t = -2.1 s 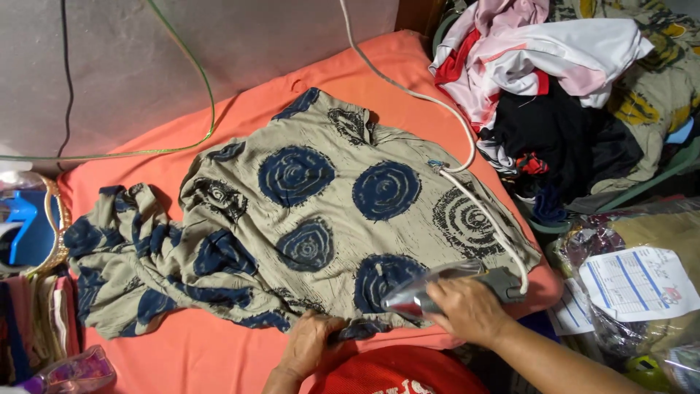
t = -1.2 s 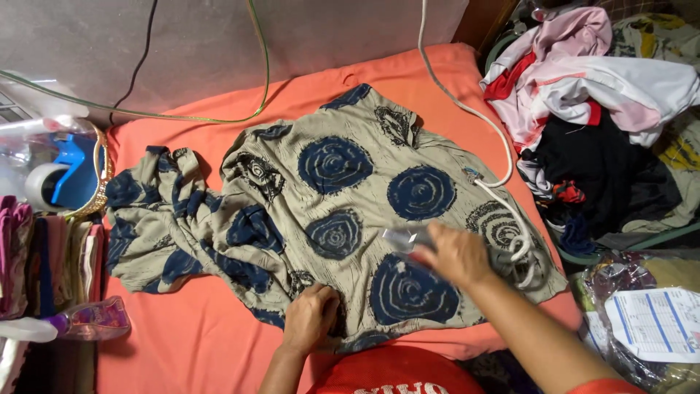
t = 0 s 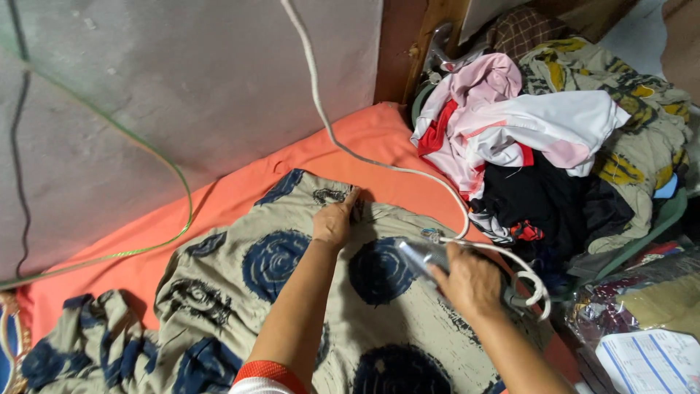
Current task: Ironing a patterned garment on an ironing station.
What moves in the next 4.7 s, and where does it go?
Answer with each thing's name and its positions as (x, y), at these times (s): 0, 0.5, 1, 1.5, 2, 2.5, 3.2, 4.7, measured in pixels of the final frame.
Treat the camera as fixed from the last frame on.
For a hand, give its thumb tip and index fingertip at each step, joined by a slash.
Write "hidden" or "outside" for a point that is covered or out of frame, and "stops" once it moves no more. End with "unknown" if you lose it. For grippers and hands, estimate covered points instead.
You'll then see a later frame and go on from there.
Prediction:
gray electric iron: (454, 270) (442, 251) (412, 222) (408, 214) (418, 193) (417, 173) (386, 155) (455, 282)
beige garment with navy circles: (317, 301) (321, 272) (323, 275) (323, 269) (324, 271) (326, 261) (320, 271) (314, 294)
left hand: (341, 218)/(355, 189) (362, 172)/(364, 138) (318, 180)/(307, 169) (337, 146)/(330, 146) (353, 171)/(346, 168) (333, 158)/(336, 128) (278, 182)/(268, 177) (364, 332)/(363, 304)
right hand: (431, 265)/(456, 252) (418, 245)/(441, 231) (386, 222)/(401, 206) (378, 214)/(393, 198) (397, 191)/(414, 180) (395, 168)/(413, 159) (370, 146)/(385, 134) (430, 277)/(453, 263)

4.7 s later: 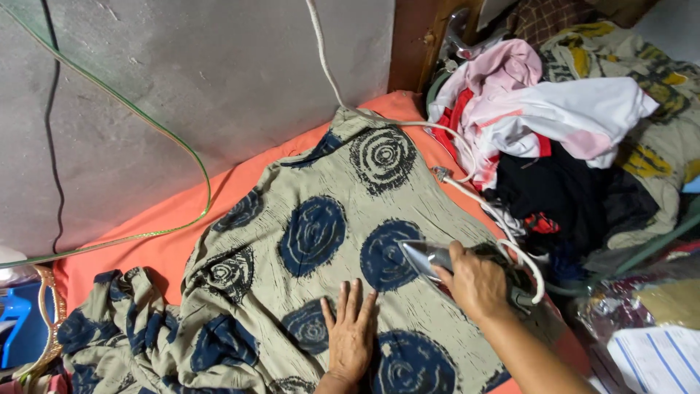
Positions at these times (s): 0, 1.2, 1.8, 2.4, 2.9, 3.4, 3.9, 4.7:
gray electric iron: (462, 271) (477, 376) outside (383, 374) (380, 369) (378, 336) (364, 334) (360, 310)
beige garment with navy circles: (323, 279) (316, 309) (311, 312) (315, 307) (310, 317) (306, 312) (313, 297) (309, 290)
left hand: (370, 317)/(371, 290) outside outside outside outside (234, 375)/(227, 361) (201, 310)/(172, 292) (243, 225)/(226, 209)
right hand: (437, 266)/(461, 253) (444, 387)/(458, 367) outside outside/(362, 379) (357, 389)/(363, 362) (354, 348)/(360, 324) (345, 354)/(352, 331) (338, 327)/(344, 306)

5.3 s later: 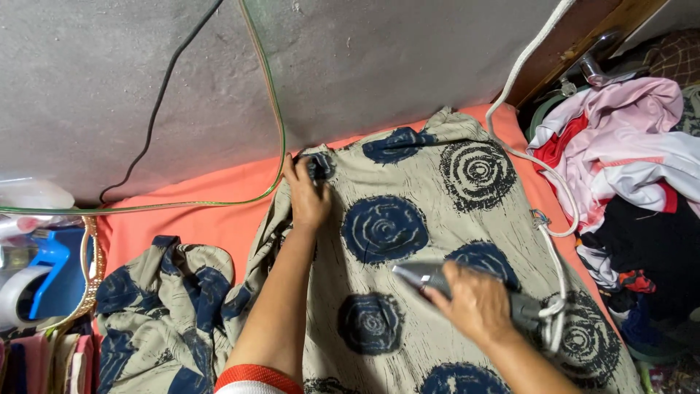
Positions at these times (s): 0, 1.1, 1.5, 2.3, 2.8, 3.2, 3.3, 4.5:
gray electric iron: (465, 293) (403, 219) (378, 210) (381, 235) (415, 277) (459, 307) (486, 301) (523, 189)
beige garment with navy circles: (377, 282) (362, 279) (359, 281) (355, 281) (365, 280) stops
left hand: (323, 181)/(307, 159) (265, 260)/(226, 239) (232, 266)/(221, 256) (292, 290)/(280, 268) (311, 315)/(302, 284) (384, 355)/(386, 320) (389, 358)/(394, 330) (401, 259)/(402, 228)
right hand: (430, 288)/(450, 271) (378, 214)/(397, 200) (353, 210)/(367, 191) (348, 237)/(363, 221) (385, 275)/(404, 255) (426, 303)/(451, 287) (455, 292)/(484, 279) (499, 176)/(529, 169)

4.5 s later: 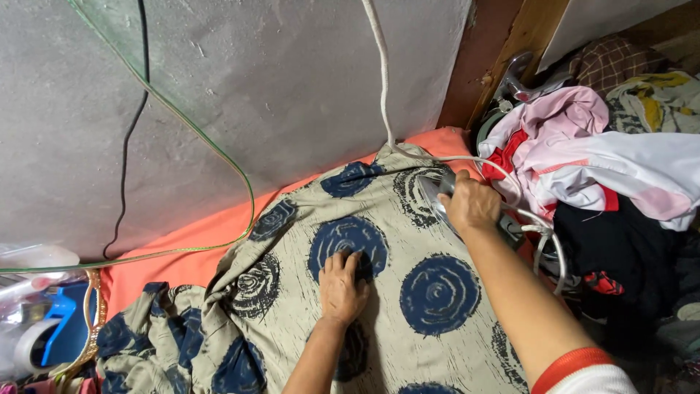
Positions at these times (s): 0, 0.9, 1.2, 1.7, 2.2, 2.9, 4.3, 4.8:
gray electric iron: (462, 205) (485, 257) (481, 318) (496, 299) (490, 320) (472, 285) (489, 309) (458, 299)
beige garment with navy circles: (339, 301) (339, 301) (339, 301) (335, 309) (340, 317) (339, 327) (337, 316) (329, 323)
left hand: (361, 284)/(358, 255) (363, 345)/(361, 329) outside outside outside (422, 359)/(421, 345) (319, 239)/(319, 236) (325, 233)/(309, 222)
right hand: (439, 196)/(463, 186) (459, 250)/(483, 237) (455, 312)/(478, 295) (471, 294)/(494, 275) (469, 315)/(490, 298) (451, 283)/(470, 265) (459, 303)/(484, 287) (433, 300)/(452, 278)

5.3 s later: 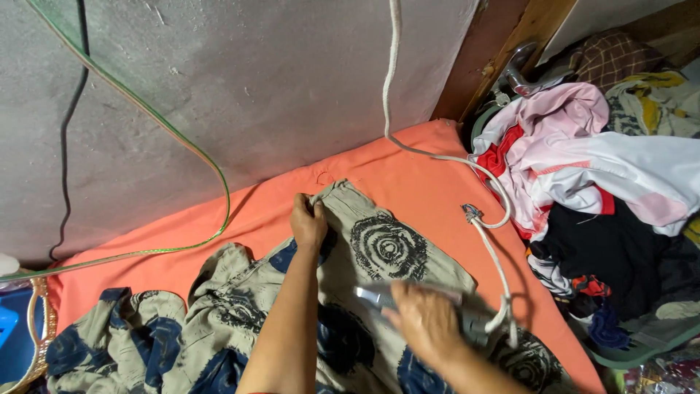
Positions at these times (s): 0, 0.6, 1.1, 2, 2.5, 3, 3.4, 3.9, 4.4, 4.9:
gray electric iron: (421, 310) (398, 259) (385, 208) (358, 216) (344, 232) (334, 242) (323, 247) (313, 253) (302, 259) (288, 265)
beige garment with navy circles: (319, 326) (318, 328) (309, 331) (306, 346) (301, 344) (301, 349) (299, 350) stops
left hand: (318, 200)/(311, 201) (337, 187)/(341, 177) (305, 231)/(297, 235) (293, 235)/(287, 237) (288, 238)/(284, 240) (281, 256)/(273, 258) (274, 263)/(264, 261) (276, 285)/(256, 275) (248, 287)/(238, 283) (234, 297)/(234, 296)
right hand: (387, 312)/(402, 292) (371, 262)/(386, 245) (363, 203)/(378, 185) (340, 219)/(349, 196) (330, 234)/(334, 214) (318, 253)/(321, 229) (307, 256)/(311, 234) (298, 260)/(303, 238) (290, 275)/(290, 250) (274, 276)/(279, 255)

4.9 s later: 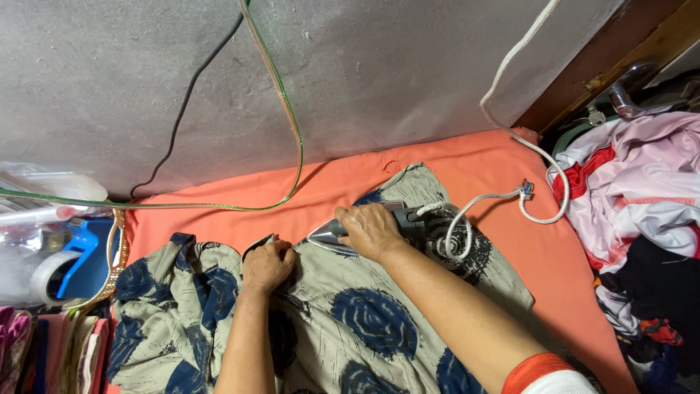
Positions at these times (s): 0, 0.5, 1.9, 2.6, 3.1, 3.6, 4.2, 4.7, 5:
gray electric iron: (364, 230) (348, 244) (458, 221) (519, 215) (519, 215) (519, 215) (513, 205) (485, 228) (440, 275)
beige garment with navy circles: (337, 312) (334, 313) (334, 314) (339, 318) (344, 330) (380, 333) (382, 314) (379, 310) (377, 309)
left hand: (291, 249)/(289, 249) (280, 263)/(273, 258) (291, 265)/(266, 262) (319, 259)/(319, 245) (368, 262)/(366, 251) (317, 257)/(316, 244) (324, 226)/(318, 221) (327, 194)/(319, 200) (328, 201)/(322, 198)
right hand: (340, 239)/(349, 219) (328, 255)/(332, 233) (428, 220)/(445, 200) (421, 232)/(417, 191) (427, 264)/(414, 252) (535, 249)/(551, 212) (484, 189)/(513, 183) (445, 236)/(468, 213) (402, 285)/(418, 264)

